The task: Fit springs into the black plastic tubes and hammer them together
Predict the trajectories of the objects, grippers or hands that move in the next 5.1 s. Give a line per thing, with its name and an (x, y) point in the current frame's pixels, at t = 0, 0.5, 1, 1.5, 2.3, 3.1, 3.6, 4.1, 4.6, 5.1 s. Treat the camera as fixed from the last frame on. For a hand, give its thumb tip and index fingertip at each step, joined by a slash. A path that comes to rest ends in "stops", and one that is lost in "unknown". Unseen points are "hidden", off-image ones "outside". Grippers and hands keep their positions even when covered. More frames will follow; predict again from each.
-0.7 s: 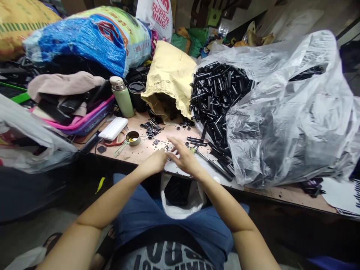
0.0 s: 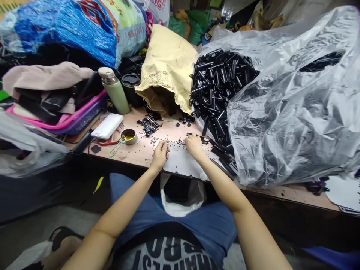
black spring strip: (167, 149) (167, 150) (168, 151) (169, 150) (172, 147) (160, 138) (175, 138) (168, 150) (166, 157) (178, 158)
black plastic tube: (200, 141) (200, 141) (178, 145) (177, 143) (185, 148) (174, 146) (185, 149) (177, 159) (153, 167) (173, 163)
left hand: (168, 142)/(170, 141) (169, 148)/(172, 146) (173, 151)/(174, 147) unknown
right hand: (187, 139)/(186, 142) (187, 144)/(187, 142) (184, 141)/(181, 137) (181, 142)/(176, 140) (178, 145)/(177, 140) (175, 136)/(169, 130) (183, 146)/(184, 141) (173, 166)/(180, 133) (166, 168)/(170, 139) (174, 167)/(183, 146)

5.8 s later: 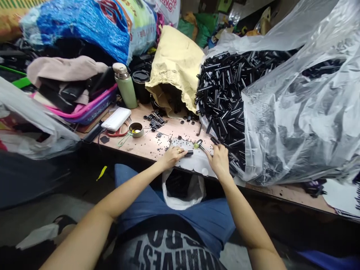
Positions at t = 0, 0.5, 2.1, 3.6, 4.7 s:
small hammer with yellow-green head: (209, 155) (206, 164) (213, 166) stops
black plastic tube: hidden hidden (210, 108) (192, 155) (191, 151)
left hand: (181, 155)/(188, 152) (180, 156)/(188, 152) (185, 104)/(184, 102) (189, 140)/(192, 138) (188, 159)/(193, 152)
right hand: (205, 149)/(210, 146) (206, 170)/(209, 174) (210, 110)/(212, 106) (183, 167)/(200, 138) (189, 163)/(196, 147)

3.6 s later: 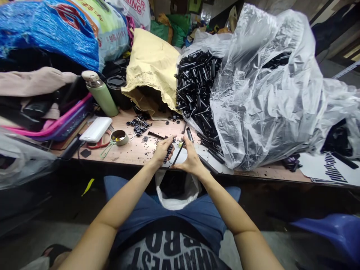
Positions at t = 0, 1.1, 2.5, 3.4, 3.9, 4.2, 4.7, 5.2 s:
small hammer with yellow-green head: (205, 162) (205, 162) (179, 166) (193, 143) (202, 154) stops
black spring strip: (169, 151) (176, 151) hidden hidden hidden hidden hidden hidden
black spring strip: hidden hidden hidden hidden (158, 127) (164, 133) (165, 143) (166, 147)
black plastic tube: hidden hidden hidden hidden hidden hidden (185, 154) (174, 150)
black plastic tube: hidden hidden hidden hidden (174, 118) (172, 139) (162, 130) (162, 130)
left hand: (173, 138)/(177, 137) (177, 157)/(181, 150) (185, 159)/(183, 146) unknown
right hand: (172, 166)/(184, 135) (178, 161)/(183, 144) (181, 168)/(182, 170) (189, 136)/(190, 134) (174, 120)/(174, 121) (171, 151)/(174, 138) (183, 167)/(186, 142) (168, 167)/(175, 134)

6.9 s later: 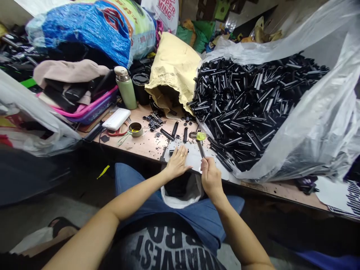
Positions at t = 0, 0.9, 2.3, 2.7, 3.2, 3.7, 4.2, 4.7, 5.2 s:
small hammer with yellow-green head: (203, 155) (206, 158) (220, 158) (220, 158) (220, 158) (215, 153) (200, 162) (190, 156) (220, 162)
black plastic tube: (175, 129) (175, 124) (196, 149) (184, 146) (183, 148) (186, 152) (185, 152) hidden hidden
black spring strip: hidden hidden (178, 132) (180, 148) (181, 150) (184, 153) (183, 153) hidden hidden
left hand: (190, 164)/(188, 149) (177, 130)/(177, 131) (183, 121)/(186, 121) (184, 136)/(185, 141) (184, 149)/(186, 142) (180, 154)/(186, 151) (181, 155)/(186, 150) (186, 158)/(189, 151) (169, 137)/(171, 138)
right hand: (203, 162)/(199, 163) (205, 151)/(204, 154) (189, 161)/(199, 137) (178, 161)/(185, 134) (178, 159)/(184, 140) (214, 153)/(217, 153) (202, 162)/(201, 167) (190, 160)/(191, 163) (188, 135)/(188, 119)

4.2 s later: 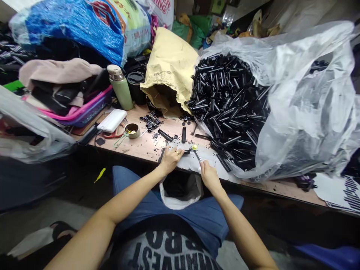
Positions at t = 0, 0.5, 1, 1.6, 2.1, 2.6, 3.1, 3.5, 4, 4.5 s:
small hammer with yellow-green head: (200, 162) (190, 157) (221, 161) stops
black plastic tube: (165, 135) (165, 135) (167, 134) (174, 139) (190, 151) (201, 148) (199, 154) (198, 155) (184, 149) (183, 152)
black spring strip: hidden hidden hidden hidden hidden hidden (172, 137) (179, 144) (179, 151) (179, 154)
left hand: (181, 154)/(186, 149) (186, 158)/(189, 150) (168, 137)/(170, 137) (177, 141)/(180, 140) (179, 111)/(180, 107) (178, 108)/(179, 106) (170, 140)/(172, 136) (181, 134)/(183, 136) (186, 134)/(186, 141) (185, 138)/(185, 146)
right hand: (202, 161)/(201, 166) (190, 160)/(191, 163) (187, 135)/(187, 118) (182, 135)/(176, 136) (182, 158)/(195, 144) (196, 157)/(204, 139) (191, 164)/(203, 143) (190, 167)/(202, 144) (180, 163)/(186, 136) (177, 164)/(185, 140)

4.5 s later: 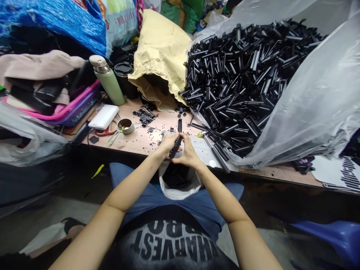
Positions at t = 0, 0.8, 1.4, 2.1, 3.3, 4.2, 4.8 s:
small hammer with yellow-green head: (215, 151) (213, 144) (195, 153) (206, 145) (219, 148) stops
black plastic tube: (180, 125) (180, 125) (180, 125) (179, 123) (201, 144) (178, 138) (182, 143)
black spring strip: hidden hidden hidden hidden hidden (174, 139) (179, 146)
left hand: (180, 130)/(181, 139) (178, 144)/(182, 141) (176, 147)/(183, 142) (188, 134)/(185, 133) (185, 105)/(185, 102) (177, 126)/(180, 125) (184, 133)/(184, 130)
right hand: (173, 158)/(179, 133) (200, 133)/(202, 130) (199, 155)/(198, 161) (207, 148)/(209, 152) (196, 152)/(205, 135) (173, 154)/(179, 123) (175, 158)/(183, 130)

